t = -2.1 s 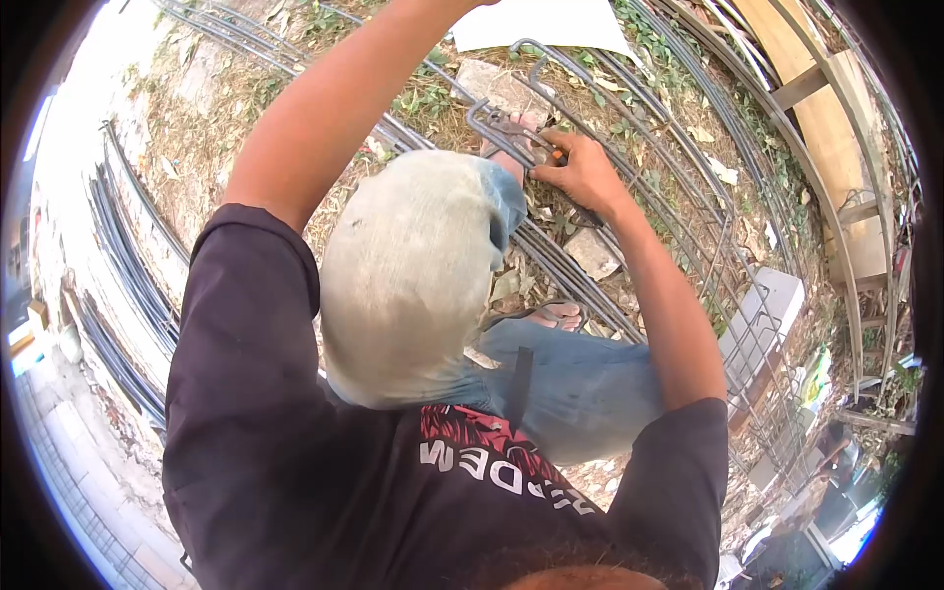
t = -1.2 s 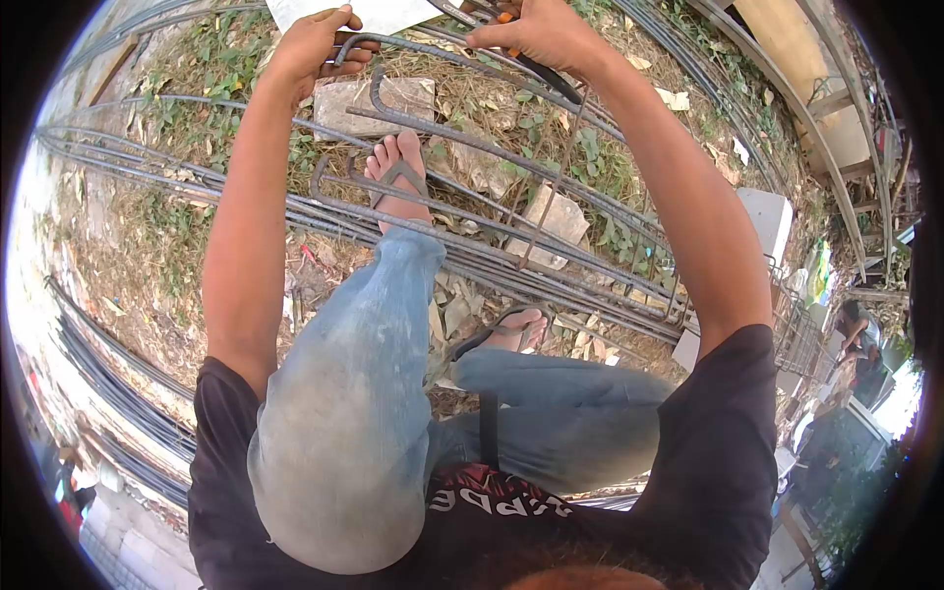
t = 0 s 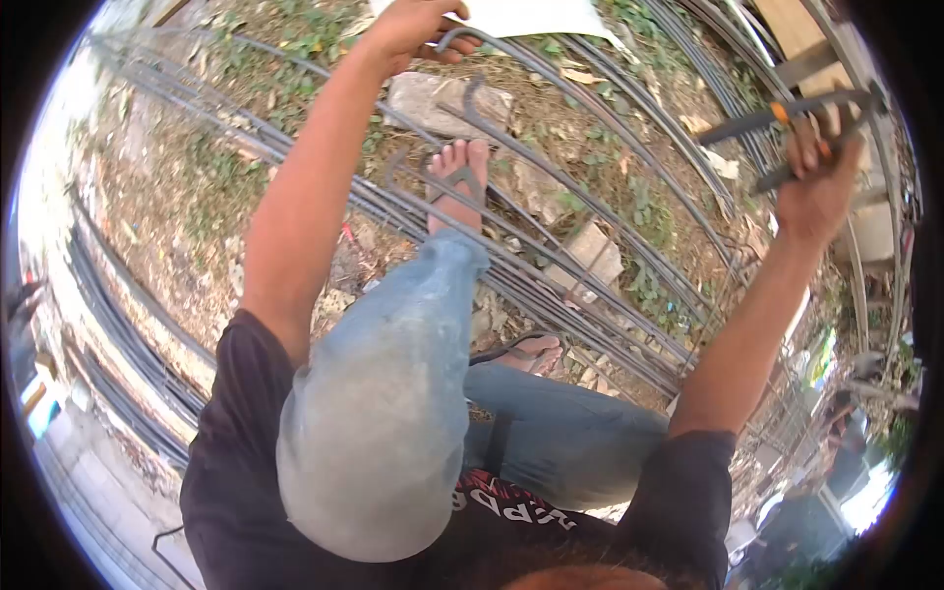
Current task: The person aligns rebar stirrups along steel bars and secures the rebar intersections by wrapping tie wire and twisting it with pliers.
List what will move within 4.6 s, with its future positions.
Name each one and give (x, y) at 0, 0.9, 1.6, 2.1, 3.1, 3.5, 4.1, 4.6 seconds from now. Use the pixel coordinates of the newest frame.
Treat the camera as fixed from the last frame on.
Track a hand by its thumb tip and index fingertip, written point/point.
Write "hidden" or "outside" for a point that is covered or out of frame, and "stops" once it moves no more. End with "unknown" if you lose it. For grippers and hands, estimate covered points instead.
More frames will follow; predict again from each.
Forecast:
long-handled pliers with orange and black grips: (797, 125) (683, 160) (685, 194) (682, 187) (680, 176) (680, 186) (746, 385) hidden
long steel rebar with hooked end: (619, 125) (615, 124) (608, 121) (605, 125) (593, 106) (602, 113) (646, 168) (646, 168)
left hand: outside/(469, 19) outside/(461, 15) outside/(458, 13) (468, 1)/(472, 18) outside/(486, 3) (436, 8)/(438, 23) outside (829, 488)/(808, 433)
right hand: (859, 145)/(824, 95) (655, 152)/(659, 150) (656, 167)/(678, 188) (652, 168)/(664, 171) (654, 170)/(655, 160) (649, 167)/(655, 166) (719, 380)/(725, 360) (650, 453)/(666, 443)

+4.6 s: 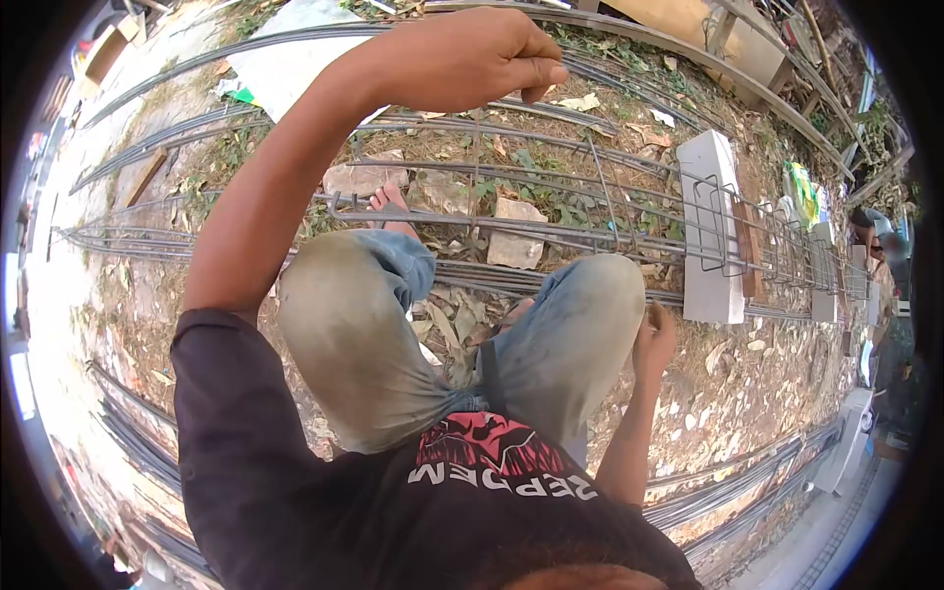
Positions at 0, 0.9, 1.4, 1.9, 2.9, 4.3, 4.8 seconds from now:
thin tie wire: hidden hidden hidden hidden (535, 82) (489, 103) (484, 108)

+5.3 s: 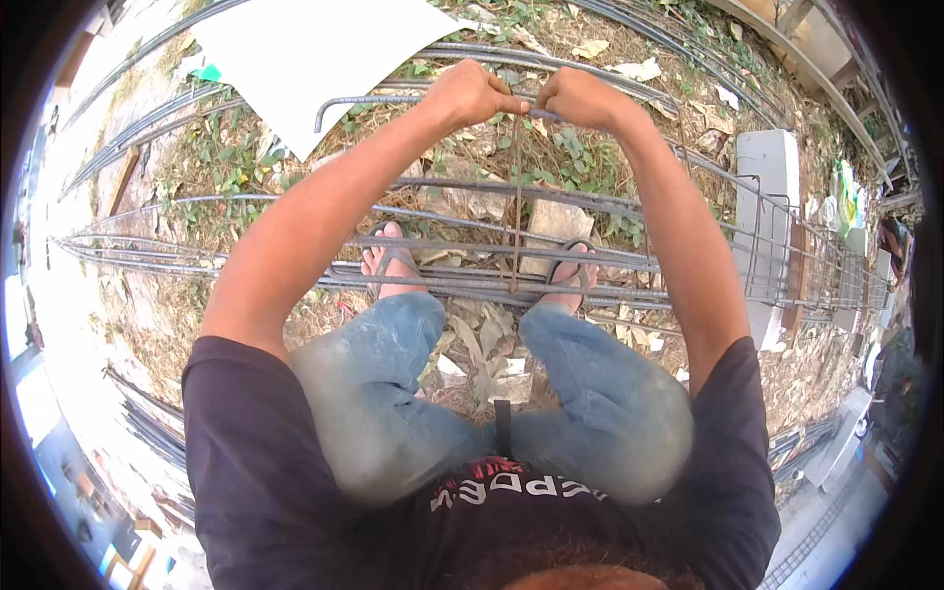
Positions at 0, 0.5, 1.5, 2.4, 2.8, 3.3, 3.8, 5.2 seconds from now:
thin tie wire: (529, 103) (531, 117) (525, 105) (517, 87) (521, 86) (518, 81) (529, 75) hidden
left hand: (528, 110)/(506, 103) (526, 108)/(505, 98) (514, 103)/(511, 97) (517, 105)/(515, 98) (521, 107)/(518, 102) (520, 112)/(520, 102) (537, 107)/(522, 102) outside
right hand: (552, 107)/(544, 112) (552, 161)/(548, 128) (549, 109)/(550, 101) (525, 77)/(525, 71) (534, 84)/(541, 80) (522, 79)/(531, 74) (533, 71)/(545, 74) (582, 371)/(588, 373)

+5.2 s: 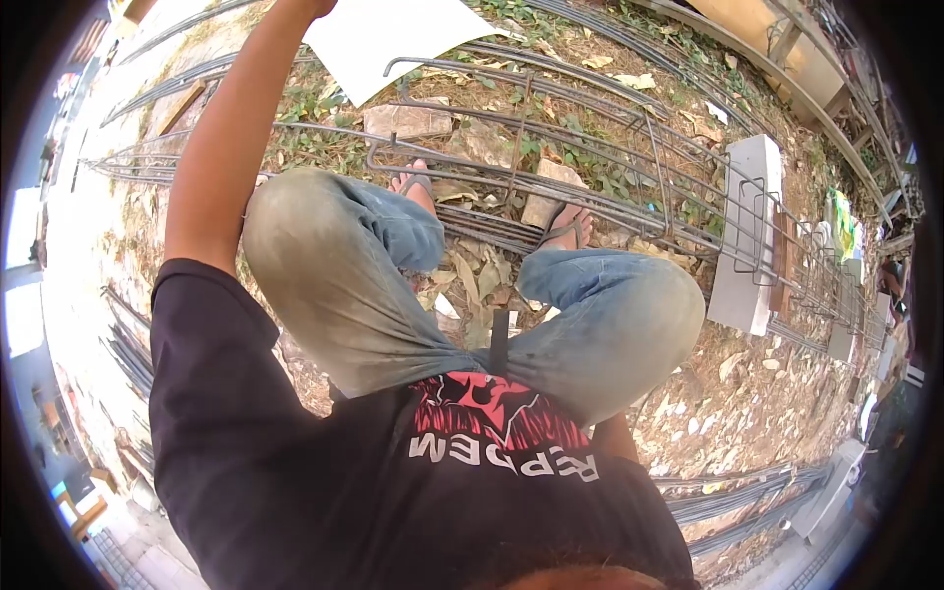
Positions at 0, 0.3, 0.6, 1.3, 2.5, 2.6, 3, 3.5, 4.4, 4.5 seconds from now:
long-handled pliers with orange and black grips: hidden hidden hidden (581, 358) hidden hidden (805, 201) (562, 21) (556, 42) (558, 49)
left hand: outside (303, 65)/(324, 60) (276, 102)/(306, 86) (551, 84)/(526, 71) (542, 69)/(528, 72) (540, 67)/(524, 72) (476, 56)/(484, 58) (528, 76)/(524, 78) stops
right hand: (572, 333)/(578, 339) (576, 335)/(582, 340) (575, 342)/(582, 346) (614, 352)/(620, 358) (609, 349)/(619, 359) (634, 344)/(637, 355) (847, 225)/(815, 229) (599, 18)/(578, 16) (572, 43)/(569, 26) (582, 60)/(580, 41)

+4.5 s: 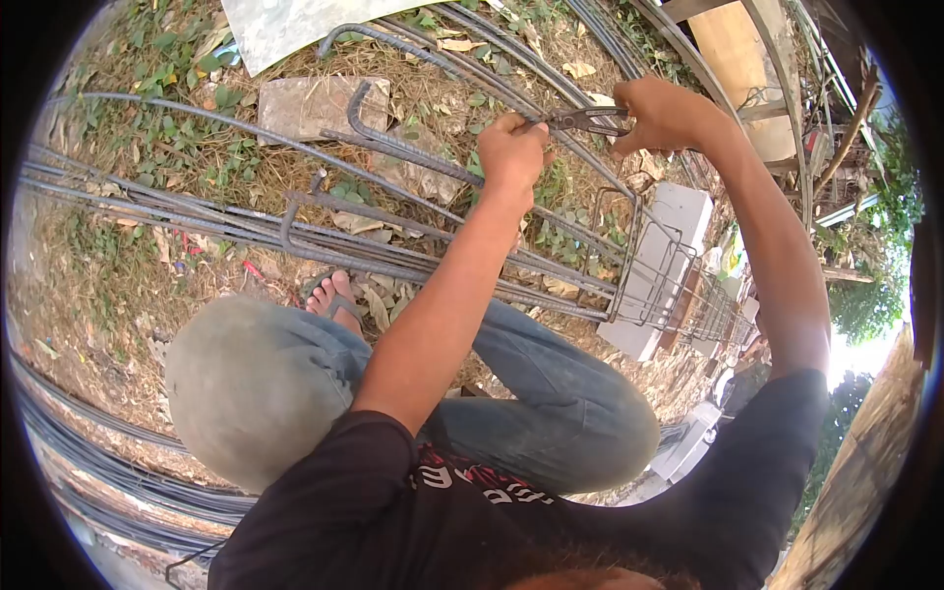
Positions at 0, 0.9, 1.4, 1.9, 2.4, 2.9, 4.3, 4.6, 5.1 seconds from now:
long-handled pliers with orange and black grips: (608, 119) (608, 102) (610, 135) (606, 98) (617, 113) (602, 93) (595, 100) (587, 87) (607, 114)
thin tie wire: (543, 124) (545, 121) (544, 122) (542, 119) (545, 123) (528, 123) (516, 123) stops
left hand: (543, 128)/(541, 123) (544, 127)/(536, 129) (538, 126)/(530, 126) (538, 127)/(532, 132) (575, 145)/(540, 114) (589, 148)/(528, 136) (608, 152)/(570, 140) (588, 138)/(574, 135) (558, 52)/(572, 96)
right hand: (630, 154)/(635, 119) (631, 103)/(622, 75) (620, 146)/(638, 148) (621, 92)/(631, 73) (620, 106)/(665, 129) (639, 108)/(643, 78) (643, 108)/(628, 78) (616, 87)/(593, 53) (624, 110)/(659, 116)

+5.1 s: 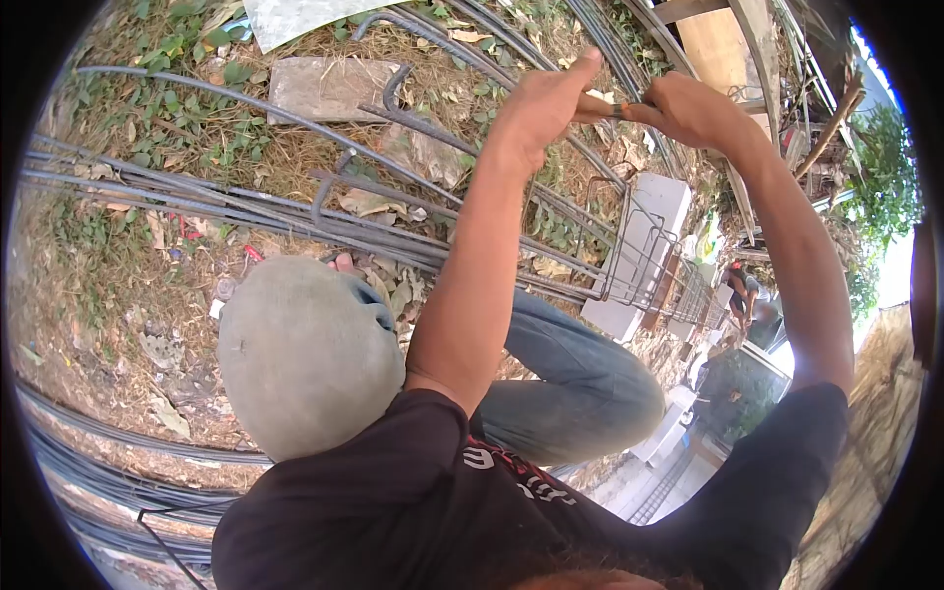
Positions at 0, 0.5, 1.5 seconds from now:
long-handled pliers with orange and black grips: (619, 112) (621, 102) (631, 130)
left hand: (593, 58)/(594, 95) outside/(526, 26) (525, 16)/(520, 30)
right hand: (634, 110)/(662, 116) (649, 112)/(636, 82) (640, 152)/(666, 161)

